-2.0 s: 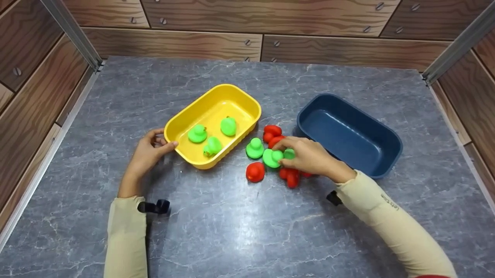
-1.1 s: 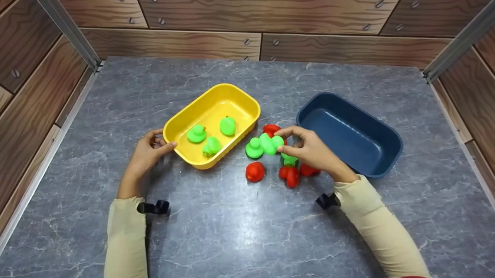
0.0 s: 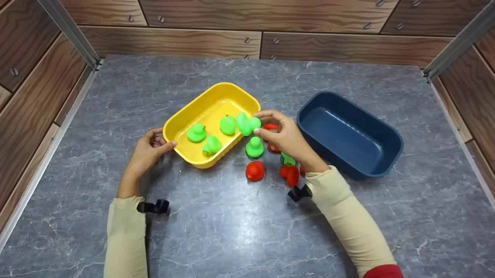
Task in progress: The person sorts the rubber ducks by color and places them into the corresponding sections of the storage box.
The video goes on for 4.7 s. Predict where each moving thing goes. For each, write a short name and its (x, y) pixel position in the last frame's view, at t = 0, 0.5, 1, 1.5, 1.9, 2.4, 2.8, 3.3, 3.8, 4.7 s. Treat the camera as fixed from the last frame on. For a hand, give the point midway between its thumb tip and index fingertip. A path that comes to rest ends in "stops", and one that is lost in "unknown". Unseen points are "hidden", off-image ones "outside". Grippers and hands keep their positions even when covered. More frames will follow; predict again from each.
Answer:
green rubber duck: (247, 124) (233, 123) (224, 129) (221, 132) (218, 133) (225, 137) stops
right hand: (261, 128) (247, 127) (236, 133) (234, 136) (233, 132) (244, 129) (254, 132) (268, 140) (282, 147) (293, 157)

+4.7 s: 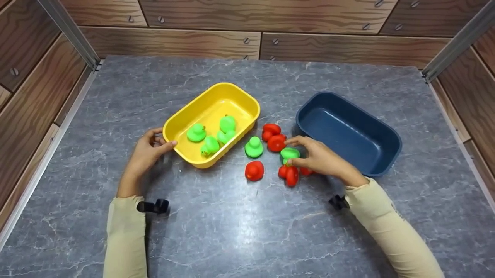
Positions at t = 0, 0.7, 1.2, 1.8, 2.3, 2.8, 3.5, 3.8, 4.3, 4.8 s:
green rubber duck: (290, 156) (289, 155) (290, 155) (289, 155) (278, 149) (258, 143) (240, 136) (231, 134) (214, 139) (203, 142)
right hand: (292, 157) (294, 157) (293, 156) (294, 157) (283, 151) (264, 145) (246, 137) (239, 136) (222, 142) (210, 146)

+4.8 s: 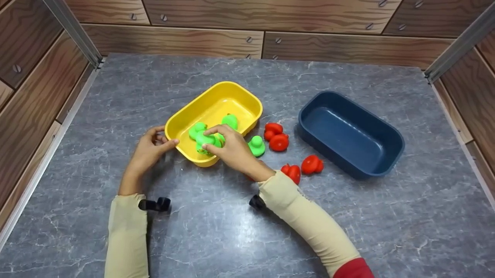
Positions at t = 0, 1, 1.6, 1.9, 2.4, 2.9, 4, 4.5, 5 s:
green rubber duck: (205, 141) (200, 138) (198, 152) stops
right hand: (212, 144) (207, 142) (220, 140) (230, 138) (250, 136) (264, 138) (265, 143) (262, 146) (264, 148)

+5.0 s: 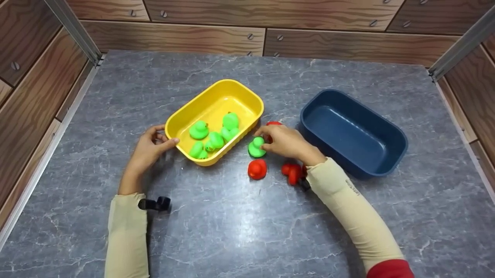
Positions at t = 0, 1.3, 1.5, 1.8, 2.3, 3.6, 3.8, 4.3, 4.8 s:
green rubber duck: (258, 148) (261, 138) (261, 138) (262, 136) (261, 127) (255, 116) (255, 115) (252, 111) (251, 109)
right hand: (265, 147) (272, 136) (271, 137) (272, 135) (272, 128) (267, 117) (266, 116) (265, 113) (262, 111)

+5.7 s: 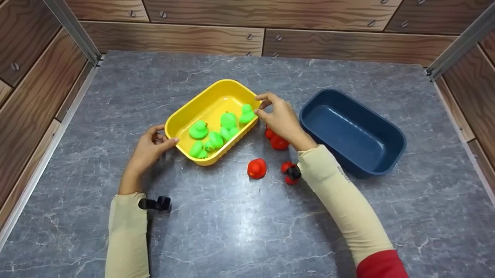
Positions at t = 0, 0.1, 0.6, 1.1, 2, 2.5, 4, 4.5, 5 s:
left hand: (183, 137) (182, 137) (183, 137) (181, 135) (194, 130) (213, 139) (265, 170) (271, 175) (268, 173)
right hand: (262, 110) (263, 110) (260, 115) (271, 117) (324, 121) (362, 124) (410, 141) (403, 146) (400, 148)

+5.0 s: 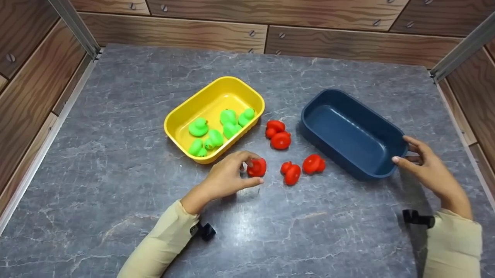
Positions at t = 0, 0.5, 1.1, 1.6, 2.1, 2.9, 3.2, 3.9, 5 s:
red rubber duck: (258, 168) (258, 168) (257, 168) (268, 162) (286, 149) (310, 131) (320, 125) (330, 121) (323, 123)
left hand: (268, 173) (265, 170) (262, 173) (271, 166) (288, 154) (312, 135) (321, 131) (331, 127) (320, 146)

